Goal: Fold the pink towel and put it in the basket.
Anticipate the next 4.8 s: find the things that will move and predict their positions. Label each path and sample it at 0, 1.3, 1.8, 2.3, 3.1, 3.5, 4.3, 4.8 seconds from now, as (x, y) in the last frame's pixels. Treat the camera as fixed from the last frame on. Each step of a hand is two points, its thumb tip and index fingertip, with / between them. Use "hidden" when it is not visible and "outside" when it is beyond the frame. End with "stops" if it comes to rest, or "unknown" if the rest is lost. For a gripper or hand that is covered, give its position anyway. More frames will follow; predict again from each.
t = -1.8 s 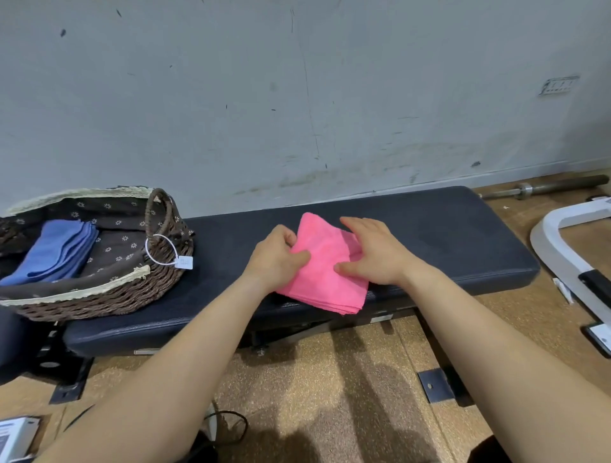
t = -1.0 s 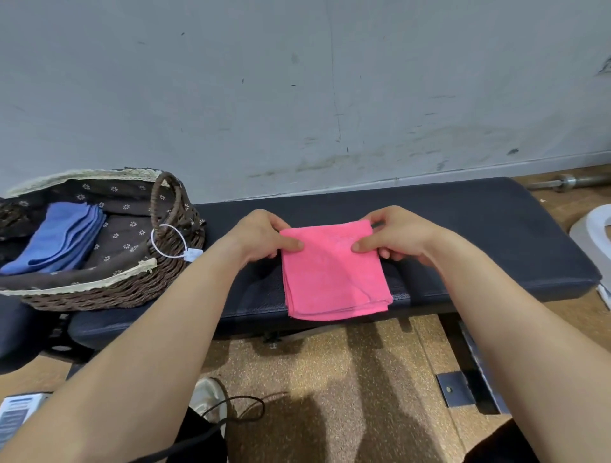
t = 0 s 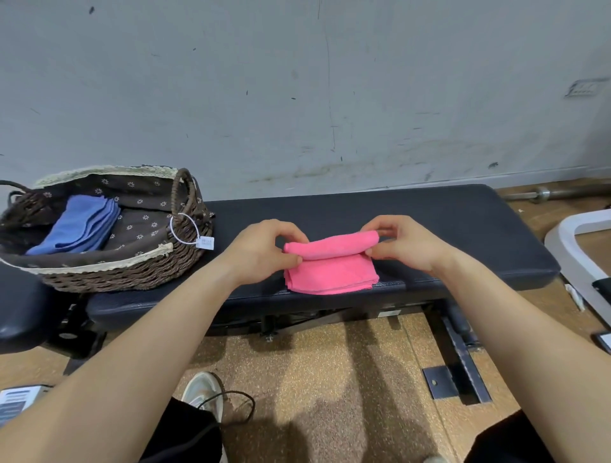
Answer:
pink towel: (330, 263) (330, 272) (334, 279) (336, 274) (342, 285) (280, 277) (96, 202) (117, 228)
left hand: (300, 261)/(309, 248) (332, 230)/(320, 230) (327, 245)/(315, 244) (326, 247)/(315, 242) (342, 275)/(324, 264) (286, 268)/(264, 256) (88, 219)/(77, 213) (65, 215)/(76, 214)
right hand: (369, 253)/(361, 241) (341, 262)/(360, 268) (346, 231)/(345, 229) (349, 246)/(350, 235) (343, 281)/(357, 267) (295, 258)/(304, 241) (118, 172)/(106, 155) (131, 204)/(124, 199)

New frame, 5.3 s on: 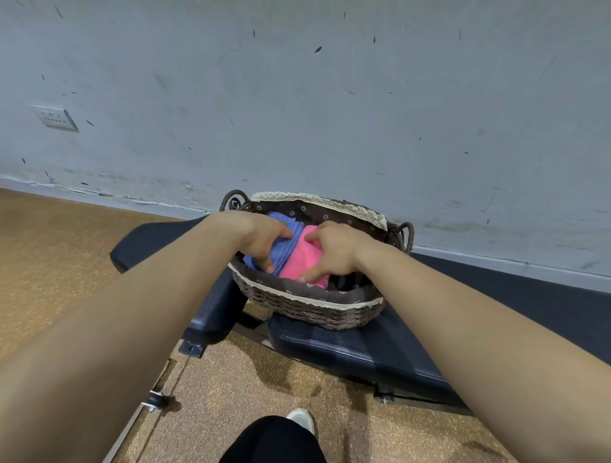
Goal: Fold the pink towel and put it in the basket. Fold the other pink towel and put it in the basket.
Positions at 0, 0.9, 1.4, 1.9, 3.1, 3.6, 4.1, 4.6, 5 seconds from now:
pink towel: (305, 257) (316, 247) stops
left hand: (269, 272)/(291, 229) (325, 247)/(316, 218) (582, 330)/(564, 288) (569, 263)/(555, 243) unknown
right hand: (298, 286)/(311, 248) (373, 245)/(381, 212) outside outside unknown

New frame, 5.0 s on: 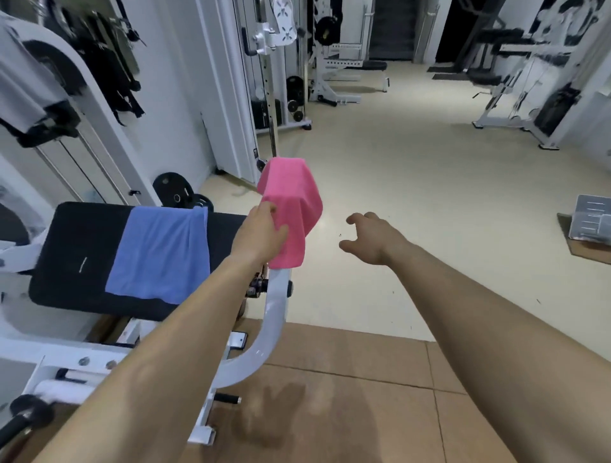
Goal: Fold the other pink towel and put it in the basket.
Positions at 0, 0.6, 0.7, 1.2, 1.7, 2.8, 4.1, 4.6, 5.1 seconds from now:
pink towel: (290, 208) (286, 213) (286, 214) (303, 203) (280, 232) outside outside hidden hidden
left hand: (284, 225)/(275, 209) (307, 193)/(286, 176) (308, 190)/(288, 177) (332, 175)/(303, 170) (288, 201)/(293, 203) outside unknown
right hand: (344, 243)/(351, 219) (315, 193)/(307, 176) (316, 186)/(312, 181) (309, 157)/(308, 155) (311, 200)/(291, 191) outside unknown

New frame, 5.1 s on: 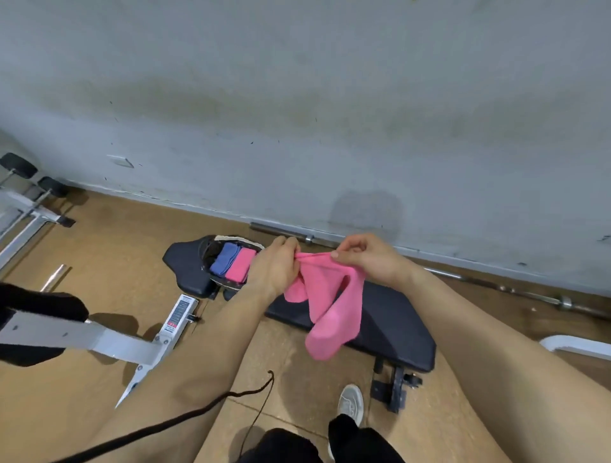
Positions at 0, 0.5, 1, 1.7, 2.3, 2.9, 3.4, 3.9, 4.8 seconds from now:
pink towel: (329, 296) (306, 229) (280, 303) (331, 312) (328, 309) (328, 312) (329, 313) (338, 312) (348, 324)
left hand: (291, 259)/(296, 256) (253, 217)/(262, 222) (237, 271)/(245, 280) (312, 270)/(310, 271) (307, 276)/(311, 269) (296, 305)/(298, 288) (307, 302)/(308, 289) (393, 312)/(402, 314) (397, 311)/(397, 314)
right hand: (330, 256)/(337, 263) (356, 240)/(352, 237) (336, 323)/(332, 324) (371, 293)/(375, 299) (359, 295)/(367, 290) (319, 318)/(331, 304) (322, 317)/(331, 305) (391, 332)/(391, 338) (404, 331)/(405, 337)

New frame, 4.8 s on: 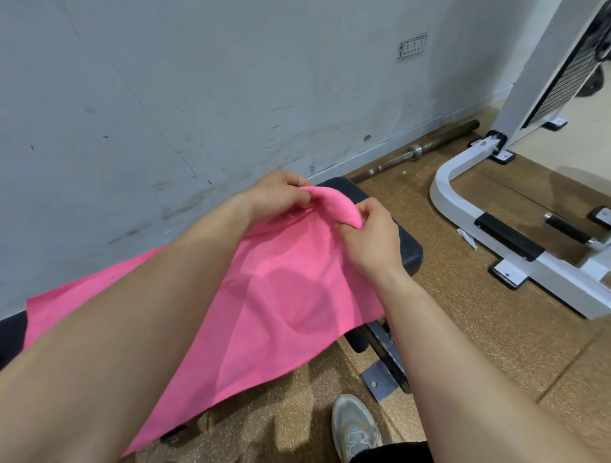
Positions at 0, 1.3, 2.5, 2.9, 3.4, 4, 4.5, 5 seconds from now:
pink towel: (243, 310) (244, 295) (240, 302) (214, 324) (194, 342) (216, 325) (259, 288) (264, 278)
left hand: (303, 205)/(308, 207) (312, 211)/(297, 193) (58, 418)/(68, 374) (37, 461)/outside outside/(19, 447) (23, 399)/(27, 385) (54, 320)/(67, 304) (108, 214)/(115, 214)
right hand: (341, 220)/(352, 223) (327, 242)/(338, 208) (91, 412)/(100, 354) outside/(67, 428) outside/(43, 442) (81, 416)/(96, 425) (153, 353)/(153, 348) (267, 264)/(272, 271)

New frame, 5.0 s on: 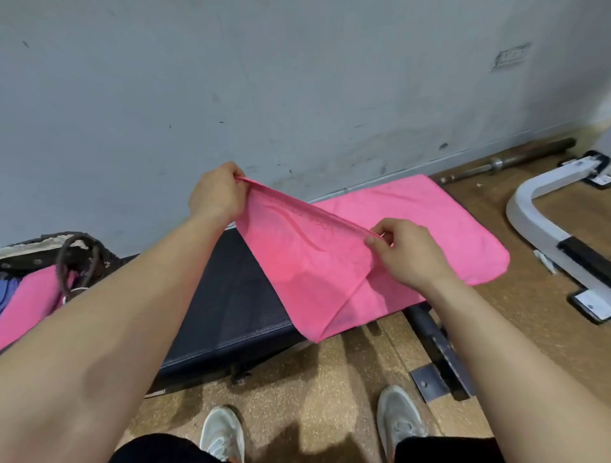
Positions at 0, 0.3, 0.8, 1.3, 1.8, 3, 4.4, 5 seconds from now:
pink towel: (358, 250) (377, 234) (411, 250) (399, 244) (400, 266) (357, 278) (282, 300) (279, 245)
left hand: (241, 179)/(244, 181) (348, 137)/(348, 137) (412, 164)/(410, 161) (412, 180)/(417, 173) (367, 259)/(371, 252) (309, 278)/(313, 266) (198, 251)/(195, 256) (201, 198)/(202, 198)
right hand: (366, 237)/(369, 243) (468, 229)/(465, 235) (516, 247)/(512, 240) (472, 233)/(471, 219) (368, 256)/(370, 252) (368, 234)/(361, 243) (367, 217)/(359, 220) (345, 184)/(335, 179)

